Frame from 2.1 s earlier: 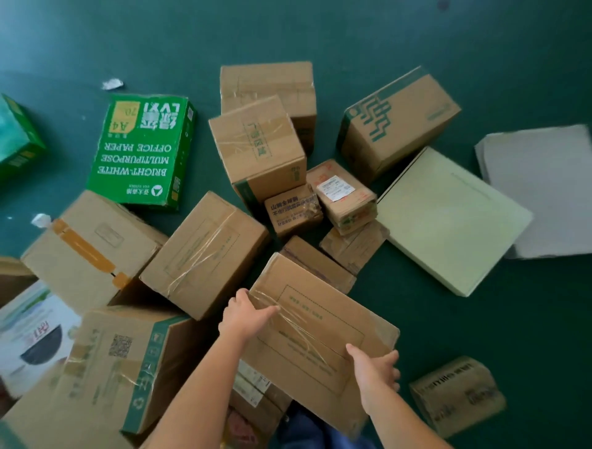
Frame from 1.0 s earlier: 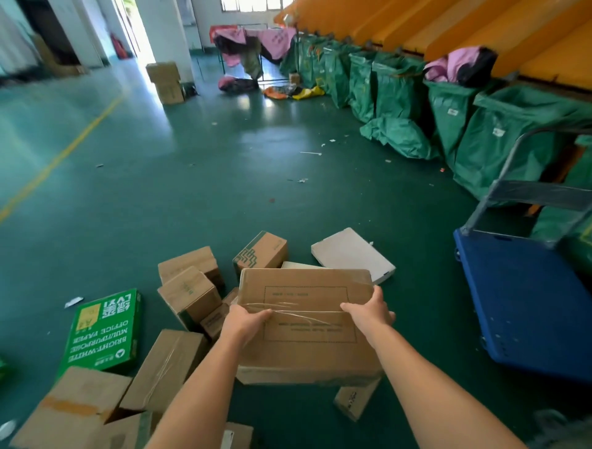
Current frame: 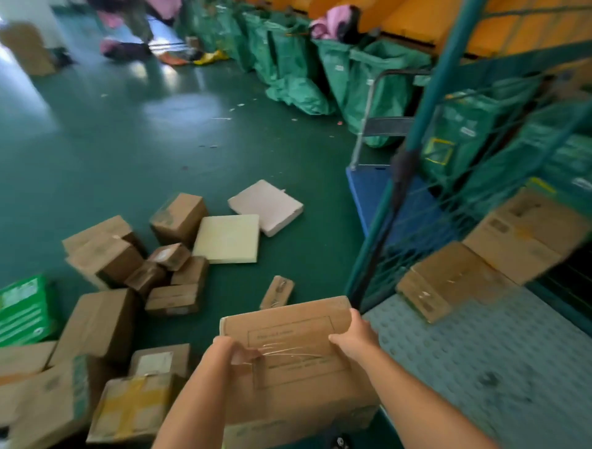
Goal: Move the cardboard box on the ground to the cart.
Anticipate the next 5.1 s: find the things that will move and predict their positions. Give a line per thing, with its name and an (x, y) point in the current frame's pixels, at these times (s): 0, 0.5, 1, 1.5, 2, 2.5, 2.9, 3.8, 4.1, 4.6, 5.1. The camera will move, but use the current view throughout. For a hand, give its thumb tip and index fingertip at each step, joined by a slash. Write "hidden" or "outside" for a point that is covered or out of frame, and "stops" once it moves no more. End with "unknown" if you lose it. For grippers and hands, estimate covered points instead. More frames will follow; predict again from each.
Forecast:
plain taped cardboard box: (294, 372) (428, 360) (432, 328) (409, 310) (402, 312) (413, 304) (436, 302) hidden hidden hidden hidden
left hand: (267, 356)/(237, 353) (398, 355)/(365, 354) (419, 336)/(389, 337) (392, 321)/(377, 323) (386, 320)/(380, 323) (389, 302)/(384, 303) (407, 302)/(409, 305) (182, 424)/(174, 428) (130, 407)/(125, 411) (61, 361)/(61, 367) (5, 394)/(9, 400)
right hand: (334, 334)/(358, 310) (465, 326)/(481, 310) (460, 302)/(470, 290) (431, 290)/(438, 279) (421, 294)/(425, 286) (435, 288)/(435, 282) (452, 295)/(449, 288) (257, 334)/(254, 323) (200, 328)/(199, 318) (111, 293)/(111, 289) (46, 325)/(47, 321)

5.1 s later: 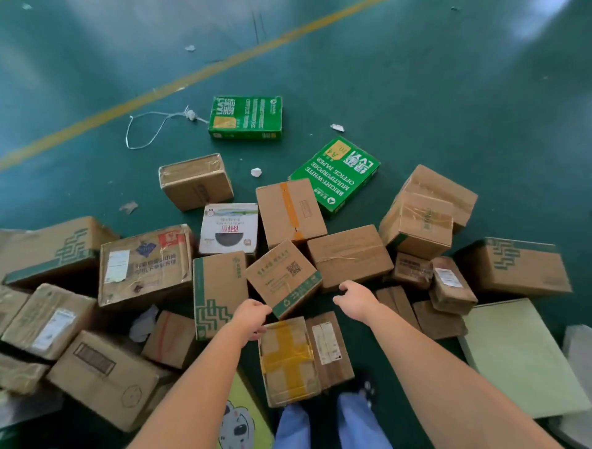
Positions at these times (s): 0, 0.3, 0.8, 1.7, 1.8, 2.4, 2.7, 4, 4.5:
cardboard box with QR code and green stripe: (284, 279) (284, 279) (280, 281) (329, 283) (349, 312) outside outside outside hidden
left hand: (267, 309)/(264, 307) (271, 292)/(262, 291) (281, 295)/(265, 299) (309, 263)/(274, 265) (324, 278)/(288, 283) outside outside unknown
right hand: (337, 297)/(341, 283) (317, 269)/(321, 259) (304, 279)/(311, 273) (389, 263)/(400, 274) (424, 285)/(433, 296) outside outside unknown

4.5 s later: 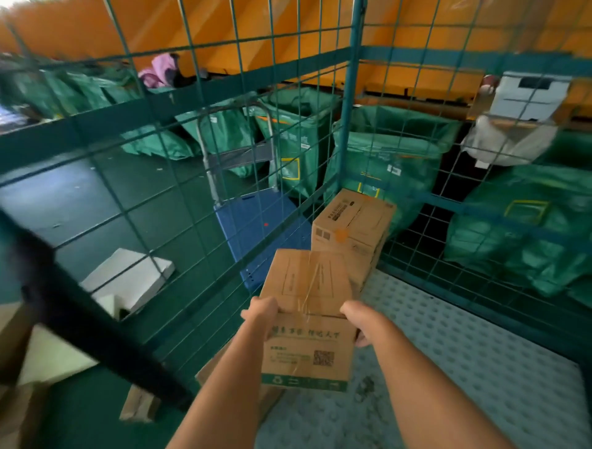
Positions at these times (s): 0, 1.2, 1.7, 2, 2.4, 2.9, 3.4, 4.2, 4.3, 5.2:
cardboard box with QR code and green stripe: (308, 319) (310, 279) (307, 277) stops
left hand: (273, 304)/(268, 303) (266, 277)/(255, 275) (269, 276)/(263, 277) unknown
right hand: (343, 307)/(343, 314) (309, 297)/(324, 302) (312, 294)/(328, 298) (319, 277)/(323, 282) (311, 299)/(313, 302) (197, 426)/(198, 432) outside outside outside outside

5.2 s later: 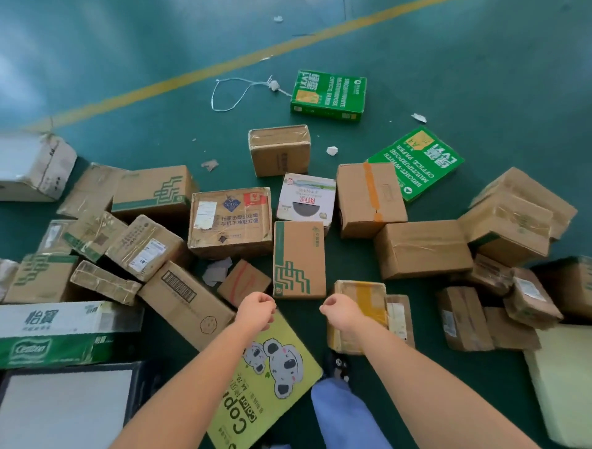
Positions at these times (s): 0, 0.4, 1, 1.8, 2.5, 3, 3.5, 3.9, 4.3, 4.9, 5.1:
China Post cardboard box with green pattern: (300, 259) (299, 256) (296, 259) (307, 278) outside outside outside outside hidden hidden hidden
left hand: (270, 301)/(275, 298) (290, 281)/(283, 276) (288, 274)/(274, 273) (282, 310)/(258, 300) outside outside unknown
right hand: (322, 304)/(323, 300) (324, 280)/(330, 272) (311, 279)/(325, 271) (329, 310)/(352, 286) outside unknown

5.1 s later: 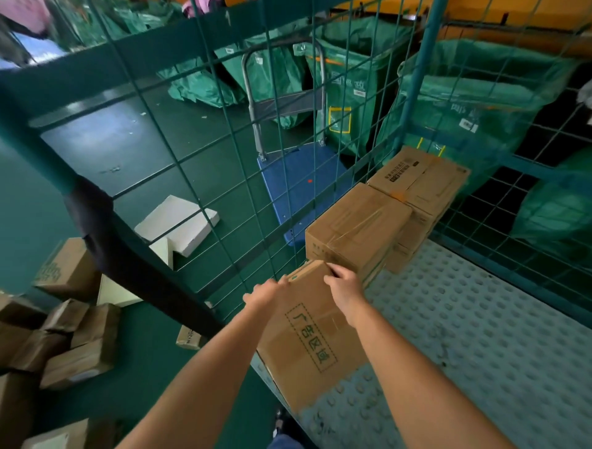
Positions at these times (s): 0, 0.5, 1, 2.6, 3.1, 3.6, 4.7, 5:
China Post cardboard box with green pattern: (310, 335) (296, 343) (290, 321) (292, 292) (293, 301) (293, 301) hidden hidden
left hand: (285, 274)/(278, 286) (290, 261)/(272, 288) (272, 275)/(260, 283) unknown
right hand: (329, 278)/(325, 266) (331, 310)/(346, 330) (318, 301)/(330, 315) (313, 306)/(328, 310) (327, 292)/(332, 292) (217, 340)/(215, 344) outside outside

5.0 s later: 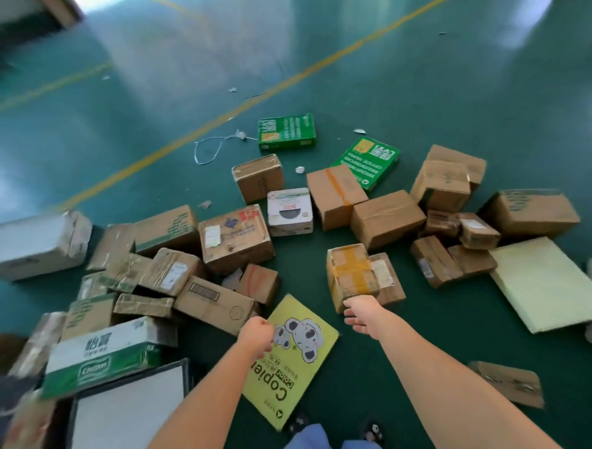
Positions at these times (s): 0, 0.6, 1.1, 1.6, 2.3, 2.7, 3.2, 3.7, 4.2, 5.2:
taped China Post cardboard box: (387, 219) (387, 219) (387, 219) (387, 219) (385, 216) (381, 228) (392, 204) (420, 186) (500, 266) outside
left hand: (267, 330)/(272, 330) (281, 296)/(286, 295) (329, 252)/(333, 254) (354, 225)/(358, 227) (383, 208)/(372, 211) (376, 221)/(362, 230) (382, 191)/(367, 197) (407, 152)/(382, 154) (499, 217)/(457, 208) outside/(541, 446)
right hand: (351, 305)/(349, 310) (353, 285)/(352, 288) (392, 244)/(390, 248) (402, 219)/(399, 225) (417, 198)/(419, 198) (411, 211)/(421, 209) (427, 178)/(439, 178) (485, 169)/(505, 178) outside outside

